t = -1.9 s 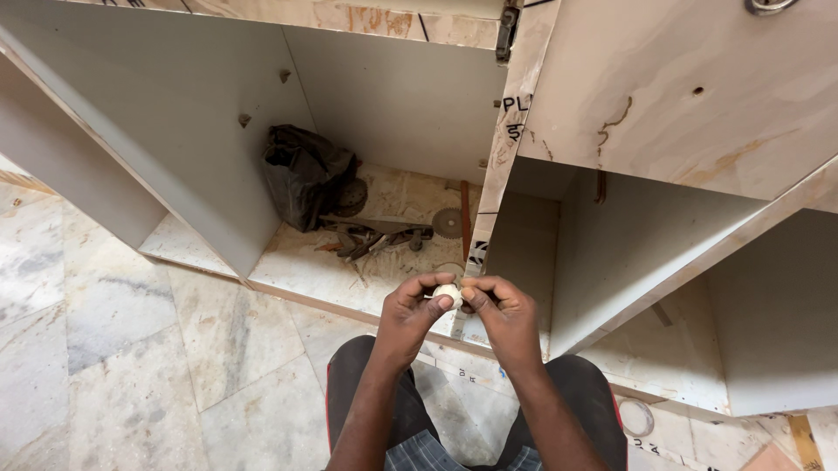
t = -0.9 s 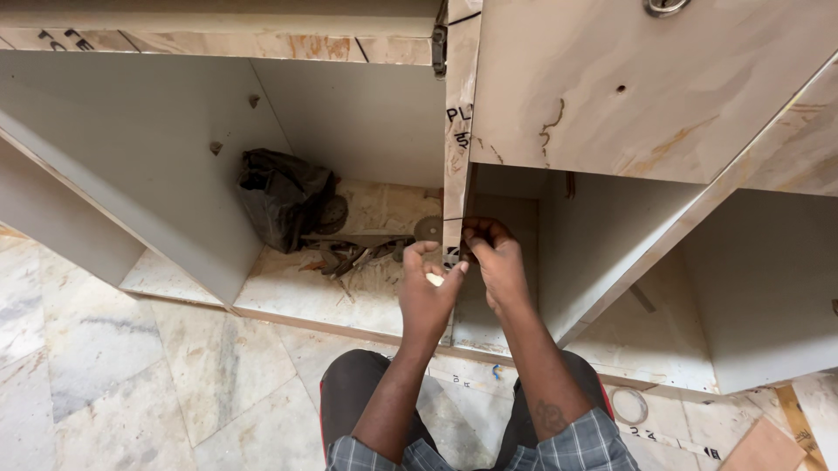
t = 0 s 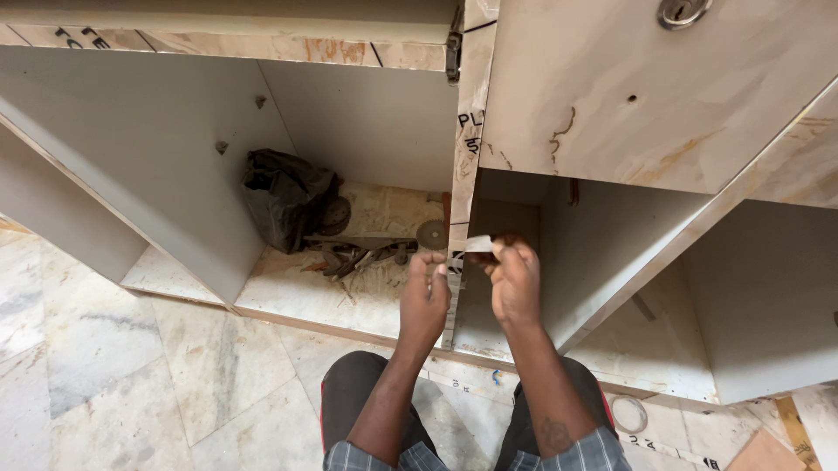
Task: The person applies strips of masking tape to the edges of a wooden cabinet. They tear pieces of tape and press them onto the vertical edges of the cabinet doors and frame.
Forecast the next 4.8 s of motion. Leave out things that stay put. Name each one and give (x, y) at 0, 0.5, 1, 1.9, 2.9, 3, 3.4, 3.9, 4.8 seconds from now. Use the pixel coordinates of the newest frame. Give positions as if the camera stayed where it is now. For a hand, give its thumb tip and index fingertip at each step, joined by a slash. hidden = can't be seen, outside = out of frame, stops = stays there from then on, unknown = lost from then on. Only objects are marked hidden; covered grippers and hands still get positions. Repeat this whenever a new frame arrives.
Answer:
wadded ball of masking tape: hidden hidden hidden (385, 287) (411, 286) (415, 290) (421, 291) (418, 302) (430, 289)
strip of masking tape: (478, 243) (476, 240) (450, 265) (408, 278) (424, 289) (435, 289) (448, 292) hidden hidden
left hand: (447, 266)/(445, 259) (456, 278)/(444, 247) (450, 267)/(450, 250) (390, 299)/(390, 266) (396, 284)/(400, 268) (398, 286)/(403, 270) (402, 290)/(405, 272) (427, 310)/(418, 289) (422, 268)/(425, 291)
right hand: (495, 245)/(490, 242) (474, 244)/(475, 233) (452, 283)/(454, 263) (438, 285)/(427, 281) (436, 290)/(437, 289) (436, 290)/(437, 288) (440, 296)/(446, 293) (437, 312)/(434, 306) (479, 263)/(478, 250)

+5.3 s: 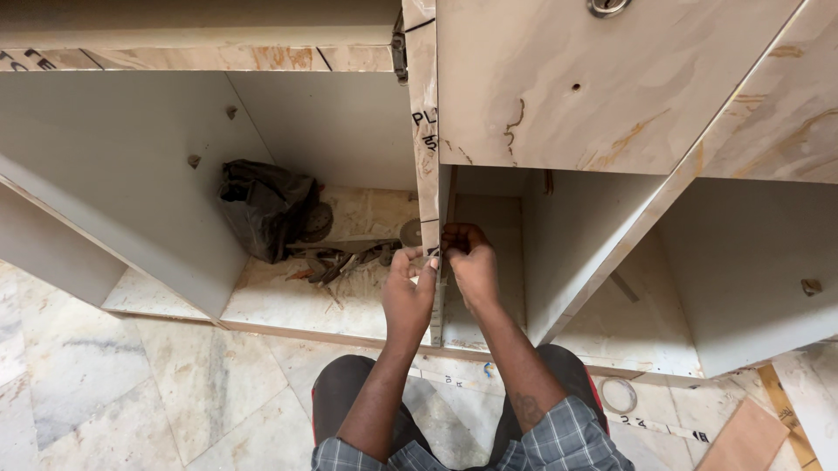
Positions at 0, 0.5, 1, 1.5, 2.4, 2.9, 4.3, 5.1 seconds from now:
wadded ball of masking tape: (415, 279) (415, 280) (411, 280) hidden hidden (370, 296) (401, 300) (418, 318)
strip of masking tape: hidden hidden (444, 244) (442, 255) (332, 278) (377, 281) (431, 295) (441, 303)
left hand: (434, 261)/(426, 253) (436, 261)/(426, 253) (431, 263)/(424, 256) (423, 273)/(422, 250) (364, 305)/(363, 282) (334, 296)/(369, 271) (381, 294)/(392, 280) (418, 325)/(420, 306)
right hand: (450, 249)/(448, 232) (451, 247)/(454, 233) (450, 247)/(448, 234) (457, 257)/(453, 256) (357, 289)/(348, 281) (407, 284)/(395, 283) (421, 299)/(432, 295) (440, 309)/(438, 304)

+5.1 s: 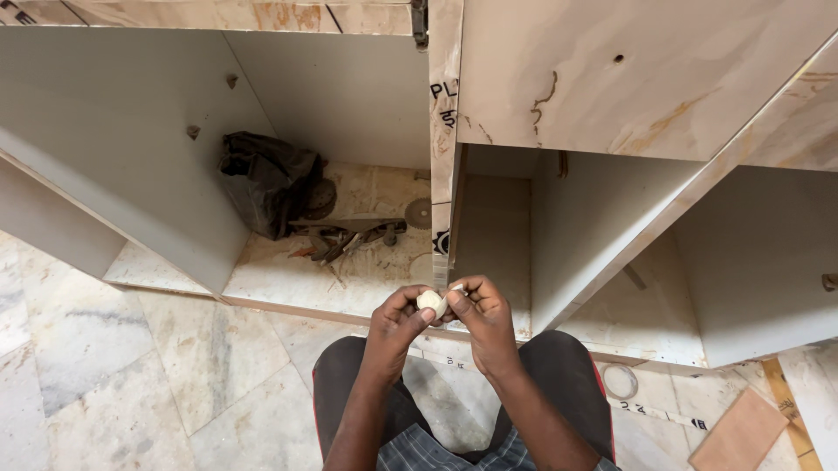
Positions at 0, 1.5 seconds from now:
left hand: (431, 311)/(433, 292) (443, 296)/(431, 250)
right hand: (454, 295)/(452, 290) (460, 241)/(457, 228)

